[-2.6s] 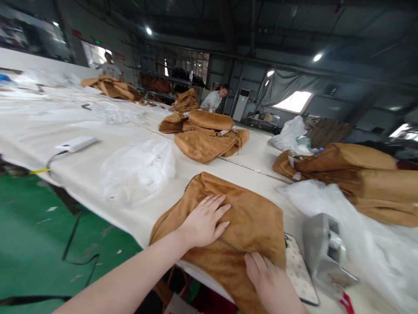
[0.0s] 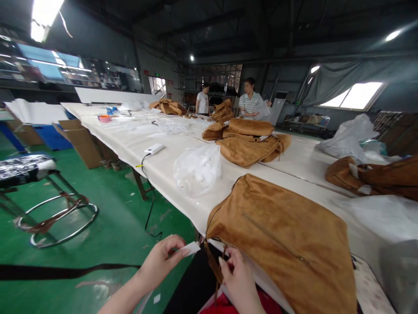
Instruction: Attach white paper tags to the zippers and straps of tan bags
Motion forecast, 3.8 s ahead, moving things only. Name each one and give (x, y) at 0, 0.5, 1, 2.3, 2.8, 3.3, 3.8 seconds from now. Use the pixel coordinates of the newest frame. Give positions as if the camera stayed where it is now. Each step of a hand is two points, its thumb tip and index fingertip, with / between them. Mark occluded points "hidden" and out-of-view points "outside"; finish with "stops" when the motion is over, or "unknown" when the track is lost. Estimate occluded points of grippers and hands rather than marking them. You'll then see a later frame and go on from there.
tan suede shoulder bag: (284, 235) (284, 235) (291, 235) (303, 237) (277, 212) (280, 211) (283, 212)
white paper strip: (188, 250) (230, 233) (243, 231) (229, 211) (224, 223) (237, 238) (235, 237)
left hand: (189, 247)/(183, 256) (236, 251)/(226, 229) (248, 249)/(238, 224) (232, 219)/(226, 211) (227, 228)/(222, 217) (239, 247)/(238, 238) (239, 245)/(234, 246)
right hand: (222, 258)/(223, 252) (230, 257)/(226, 267) (219, 252)/(215, 258) (260, 242)/(249, 256) (266, 229)/(267, 249) (244, 261)/(239, 255) (249, 261)/(243, 256)

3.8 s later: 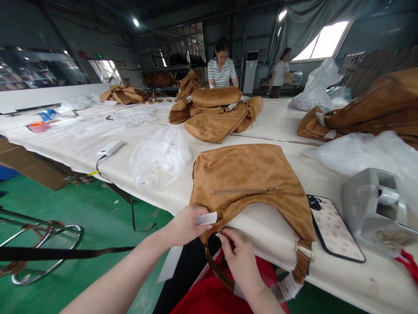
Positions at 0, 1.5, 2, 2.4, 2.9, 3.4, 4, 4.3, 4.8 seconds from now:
white paper strip: (206, 219) (227, 208) (228, 209) (227, 209) (228, 208) (227, 208) (223, 212) (224, 213) (226, 220)
left hand: (210, 226)/(206, 227) (232, 223)/(222, 206) (231, 223)/(223, 206) (232, 224)/(223, 206) (234, 224)/(224, 206) (235, 224)/(223, 206) (221, 237)/(224, 208) (219, 233)/(225, 208) (218, 231)/(224, 214)
right hand: (224, 236)/(218, 232) (229, 235)/(223, 237) (229, 232)/(223, 235) (229, 233)/(227, 235) (229, 234)/(224, 235) (227, 236)/(226, 241) (229, 240)/(225, 245) (228, 239)/(224, 244) (225, 238)/(221, 241)

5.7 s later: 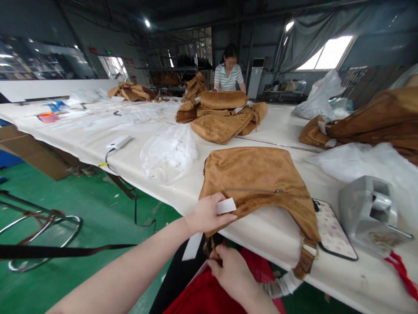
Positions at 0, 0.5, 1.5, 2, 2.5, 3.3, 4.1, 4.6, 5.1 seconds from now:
tan suede shoulder bag: (256, 181) (254, 186) (247, 188) (249, 189) (250, 187) (247, 187) (254, 189) stops
white paper strip: (224, 207) (176, 233) (157, 265) (160, 279) (152, 272) (168, 253) (191, 239) (183, 239) (182, 232)
left hand: (234, 217)/(225, 208) (180, 232)/(179, 240) (163, 268)/(154, 277) (165, 283)/(158, 294) (157, 269)/(154, 280) (165, 248)/(164, 267) (189, 232)/(192, 245) (180, 239)/(182, 247) (180, 229)/(183, 242)
right hand: (213, 261)/(212, 265) (169, 295)/(169, 301) (191, 248)/(194, 244) (190, 249)/(193, 246) (172, 249)/(173, 249) (179, 230)/(183, 242) (193, 229)/(191, 232) (186, 225)/(187, 229) unknown

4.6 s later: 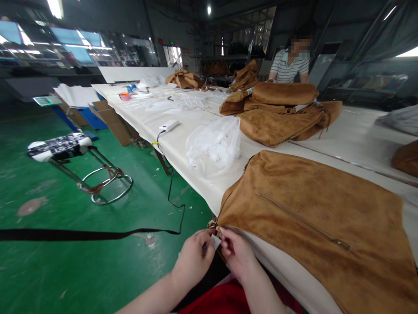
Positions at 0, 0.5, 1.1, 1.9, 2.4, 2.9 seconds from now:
white paper strip: (215, 242) (214, 233) (220, 229) (219, 226) (221, 226) (216, 226)
left hand: (212, 241)/(214, 252) (214, 230)/(214, 244) (219, 224)/(220, 239) (219, 221)/(220, 229) (222, 222)/(222, 229) (218, 225)/(217, 231)

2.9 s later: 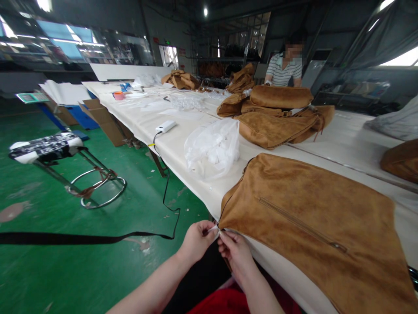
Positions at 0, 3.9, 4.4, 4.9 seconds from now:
white paper strip: (216, 230) (214, 241) stops
left hand: (218, 229)/(217, 236) (213, 246)/(214, 258) (213, 246)/(214, 256) (214, 246)/(213, 260)

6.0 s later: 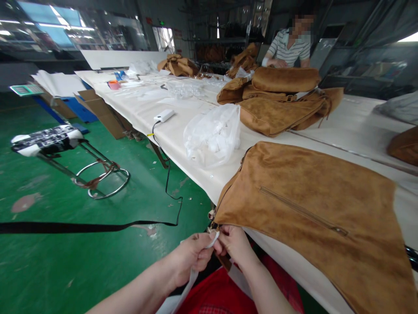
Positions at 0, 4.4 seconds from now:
tan suede shoulder bag: (310, 211) (269, 199)

